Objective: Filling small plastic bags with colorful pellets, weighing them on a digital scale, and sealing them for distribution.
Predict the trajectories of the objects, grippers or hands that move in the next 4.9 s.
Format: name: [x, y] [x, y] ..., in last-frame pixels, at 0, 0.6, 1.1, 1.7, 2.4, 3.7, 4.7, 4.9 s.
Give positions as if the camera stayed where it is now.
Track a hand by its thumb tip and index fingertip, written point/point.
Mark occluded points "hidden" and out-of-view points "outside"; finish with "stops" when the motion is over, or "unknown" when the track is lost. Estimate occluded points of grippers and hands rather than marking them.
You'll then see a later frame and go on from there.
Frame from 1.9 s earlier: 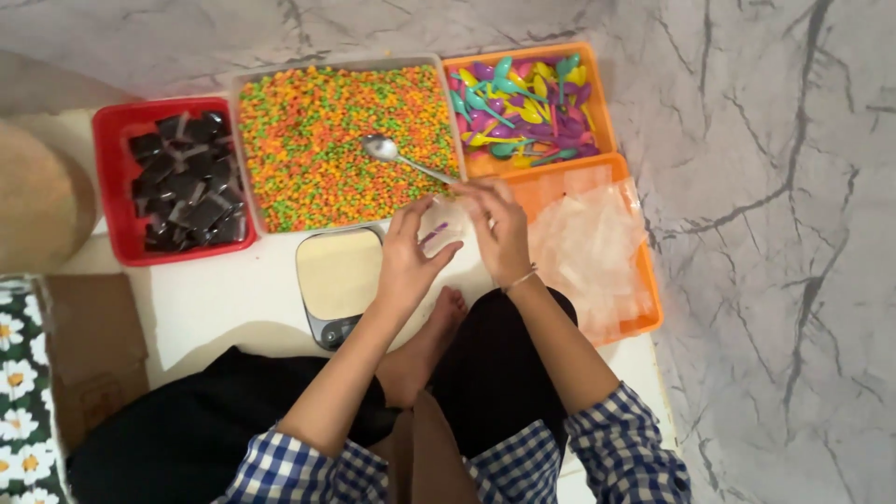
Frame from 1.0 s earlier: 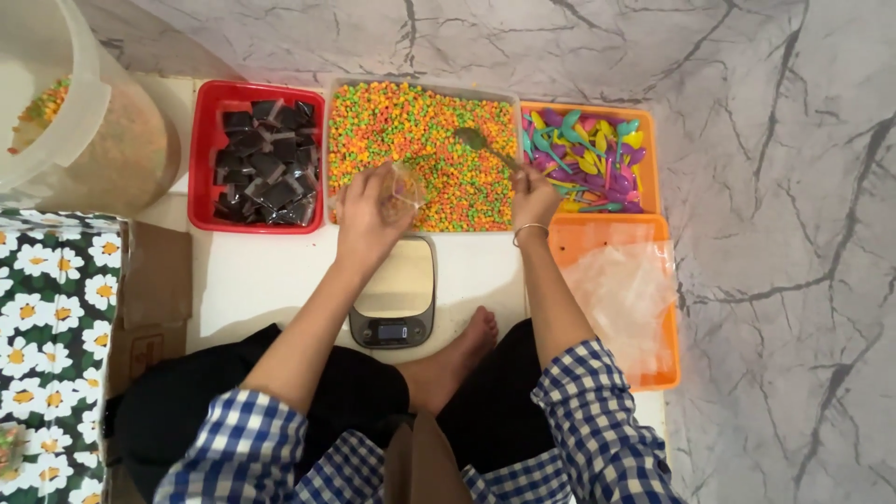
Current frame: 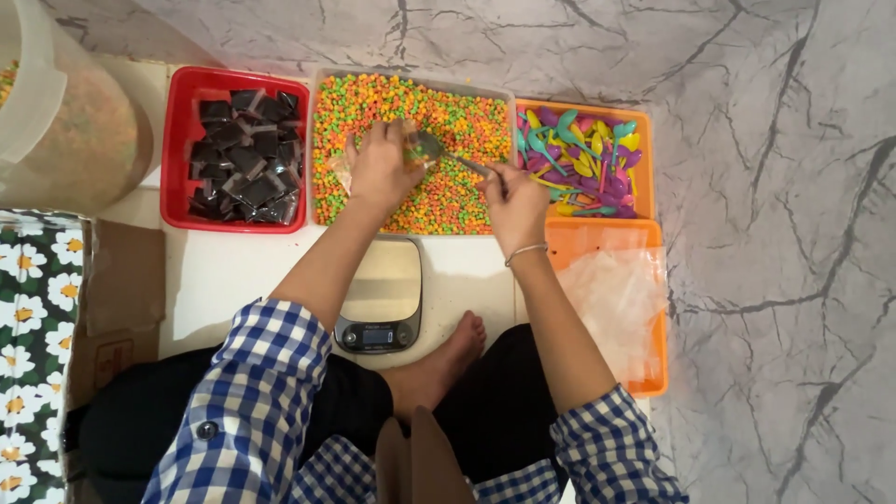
metal spoon: [455, 158] [458, 198] [460, 166] [456, 196] [471, 156] [487, 159] [473, 194] [464, 194]
clear zip bag with purple spoon: [378, 160] [359, 164] [384, 161] [384, 140] [407, 148] [412, 149] [395, 141] [382, 146]
left hand: [422, 172]/[398, 123] [392, 180]/[376, 132] [423, 182]/[395, 130] [402, 151]/[369, 113] [429, 167]/[398, 118] [430, 166]/[395, 116] [406, 140]/[385, 122] [408, 151]/[369, 123]
right hand: [492, 175]/[485, 165] [479, 209]/[475, 203] [501, 191]/[492, 180] [481, 214]/[475, 207] [511, 185]/[504, 172] [523, 191]/[519, 176] [502, 224]/[502, 211] [481, 228]/[497, 215]

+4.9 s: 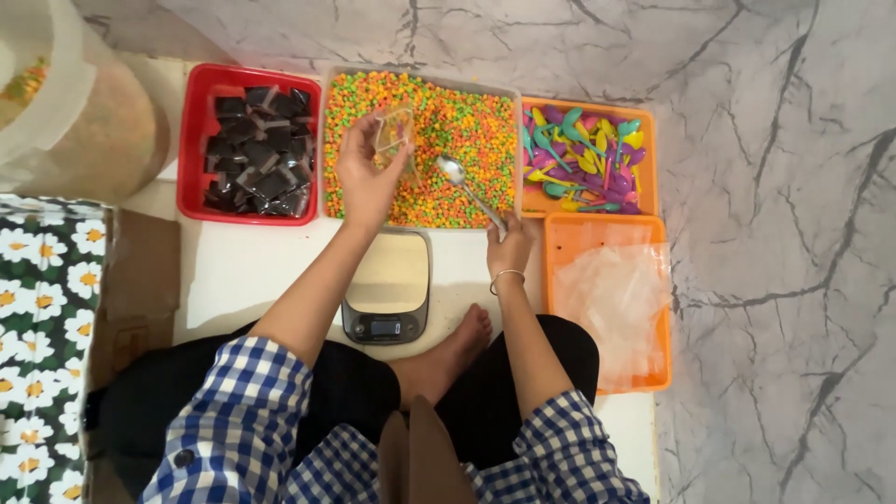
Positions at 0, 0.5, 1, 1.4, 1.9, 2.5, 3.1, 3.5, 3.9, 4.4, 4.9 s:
clear zip bag with purple spoon: [393, 140] [358, 202] [295, 267] [267, 302] [322, 333] [385, 269] [390, 271] [390, 271] [390, 271] [377, 269] [265, 279]
left hand: [418, 145]/[381, 118] [391, 214]/[330, 177] [263, 290]/[254, 289] [235, 327]/[231, 327] [285, 308]/[282, 305] [347, 261]/[352, 258] [309, 286]/[311, 275] [318, 286]/[324, 277] [330, 271]/[327, 262] [343, 264]/[340, 261] [259, 281]/[266, 285]
right hand: [487, 225]/[503, 212] [395, 226]/[398, 214] [331, 272]/[329, 267] [305, 294]/[301, 288] [380, 302]/[376, 289] [553, 306]/[546, 299] [559, 293]/[552, 287] [560, 296]/[552, 290] [556, 295]/[548, 289] [551, 296]/[546, 289] [342, 292]/[299, 270]

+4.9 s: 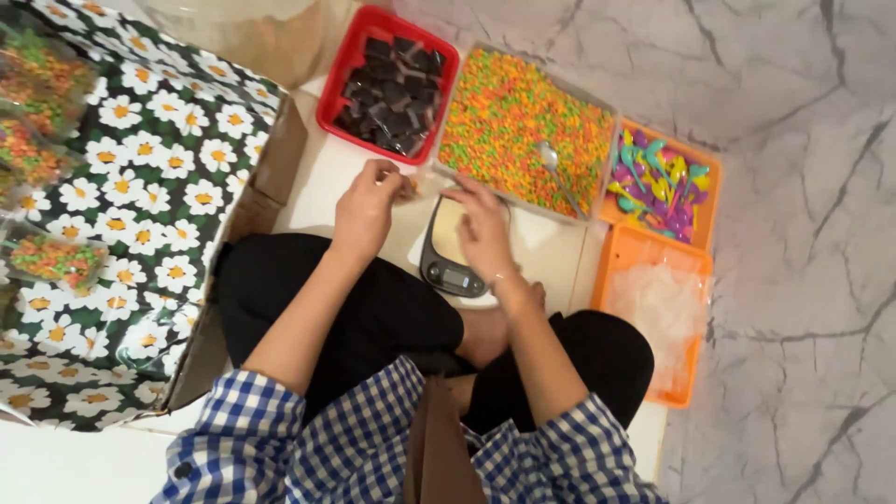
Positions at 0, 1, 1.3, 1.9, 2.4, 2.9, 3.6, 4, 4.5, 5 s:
clear zip bag with purple spoon: [410, 186] [361, 151] [363, 149] [365, 148] [375, 153] [404, 194] [434, 298] [446, 363] [463, 429] [480, 442]
dark sauce sachet: hidden hidden hidden [428, 97] [419, 105] [404, 194] [434, 291] [439, 346] [464, 413] [481, 419]
left hand: [400, 188]/[404, 194] [378, 168]/[344, 128] [380, 168]/[347, 130] [381, 165]/[350, 128] [390, 172]/[359, 133] [419, 215]/[386, 165] [449, 305]/[427, 261] [461, 356]/[446, 334] [474, 402]/[464, 400] [475, 402]/[480, 401]
right hand: [464, 219]/[442, 187] [426, 141]/[413, 116] [410, 117]/[412, 103] [416, 94]/[418, 93] [405, 111]/[412, 98] [416, 194]/[420, 187] [444, 319]/[446, 312] [452, 363]/[456, 358] [497, 397]/[503, 396] [493, 392]/[515, 374]

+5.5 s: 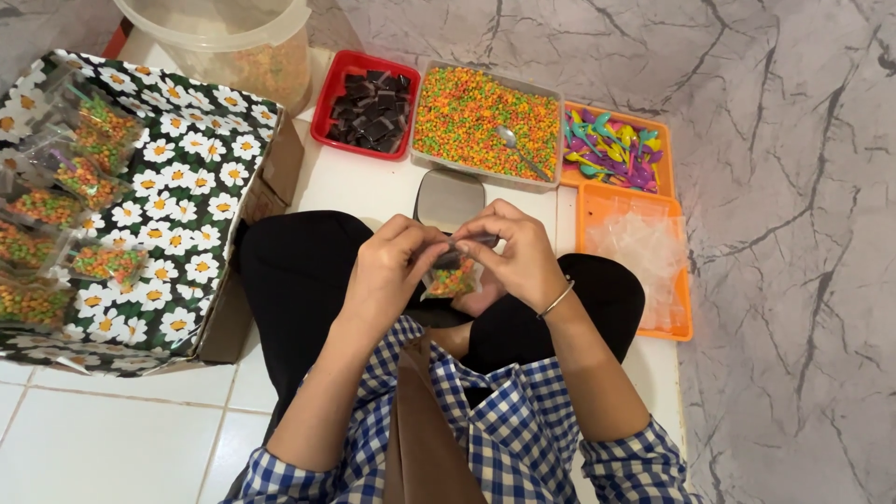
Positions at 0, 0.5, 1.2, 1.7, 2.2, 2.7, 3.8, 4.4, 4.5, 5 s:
clear zip bag with purple spoon: [451, 270] [450, 266] [443, 277] [442, 277] [435, 270] [373, 245] [75, 178] stops
dark sauce sachet: [448, 260] [450, 259] [440, 264] [439, 264] [432, 261] [360, 233] hidden hidden hidden hidden
pellet bag with green spoon: [106, 120] [106, 120] [106, 120] [106, 120] [106, 120] [106, 120] [132, 123] [121, 122] [118, 121] [151, 137]
left hand: [444, 246]/[441, 241] [444, 249]/[444, 244] [441, 247]/[439, 244] [440, 247]/[440, 245] [431, 248]/[430, 245] [347, 212]/[346, 211] [88, 110]/[89, 107] [134, 154]/[126, 125] [127, 149]/[121, 121] [140, 188]/[135, 126]
right hand: [456, 246]/[453, 233] [454, 246]/[452, 237] [449, 251]/[450, 238] [447, 247]/[447, 239] [444, 251]/[445, 240] [404, 201]/[402, 191] [384, 323]/[387, 318] [388, 330]/[389, 324] stops

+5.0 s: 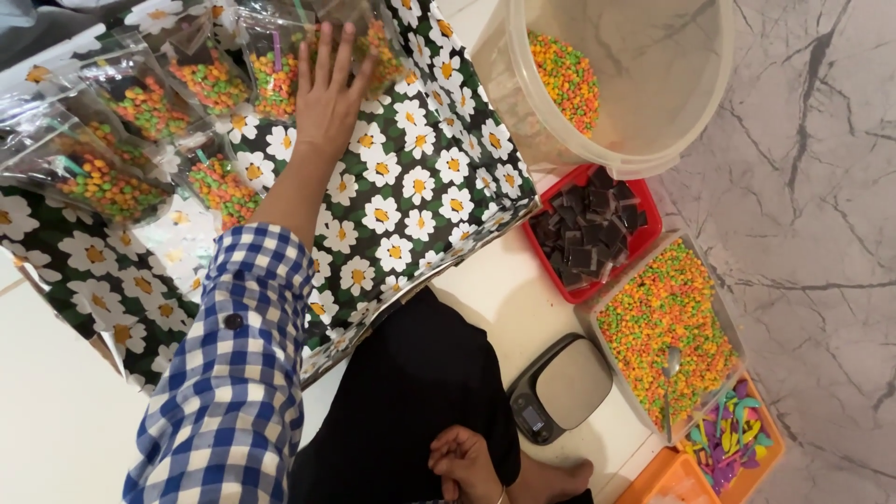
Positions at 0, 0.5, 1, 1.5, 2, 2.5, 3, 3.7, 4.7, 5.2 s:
clear zip bag with purple spoon: [274, 73] [271, 56] [259, 38] [271, 69] stops
pellet bag with green spoon: [378, 53] [383, 57] [383, 57] [378, 48] [355, 33] [362, 41] stops
pellet bag with teal spoon: [220, 183] [220, 183] [220, 183] [220, 183] [220, 183] [203, 165] [142, 116] [169, 140] [108, 131] [111, 134]
left hand: [322, 100]/[378, 44] [283, 84]/[251, 48] [292, 43]/[218, 62] [412, 74]/[408, 83] [346, 100]/[376, 48] [243, 184]/[193, 169] [182, 113]/[115, 145] [226, 126]/[150, 155] [155, 141]/[92, 163] [153, 130]/[115, 173]
right hand: [431, 462]/[434, 448] [432, 459]/[436, 447] [435, 456]/[438, 444] [433, 455]/[436, 444] [432, 457]/[436, 442] [442, 455]/[441, 441] [445, 445]/[448, 435] [440, 441]/[444, 430] [457, 429]/[458, 419] [465, 425]/[468, 416]

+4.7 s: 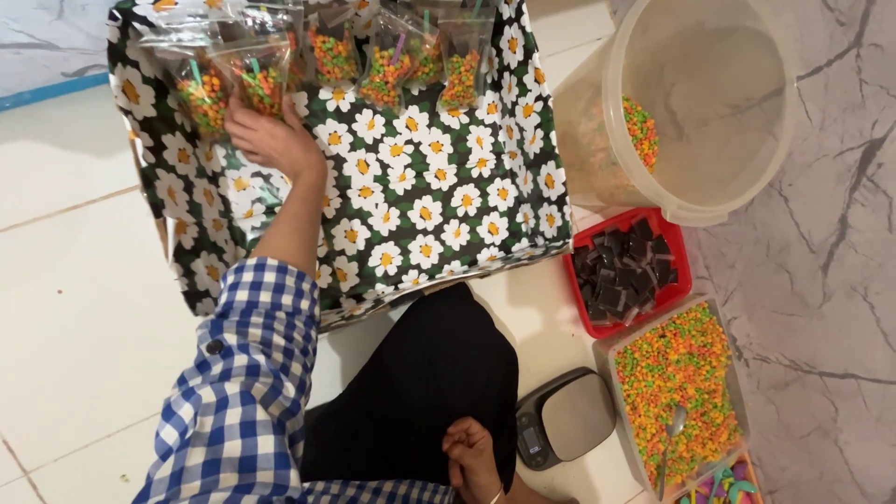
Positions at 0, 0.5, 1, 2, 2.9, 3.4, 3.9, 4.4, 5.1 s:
left hand: [283, 99]/[232, 99] [290, 89]/[247, 113] [335, 151]/[313, 148] [493, 216]/[486, 211] [494, 436]/[492, 422] [486, 429]/[486, 418] [525, 473]/[525, 467] outside outside
right hand: [445, 440]/[449, 431] [454, 439]/[458, 432] [454, 430]/[456, 423] [430, 434]/[435, 424] outside outside outside outside outside

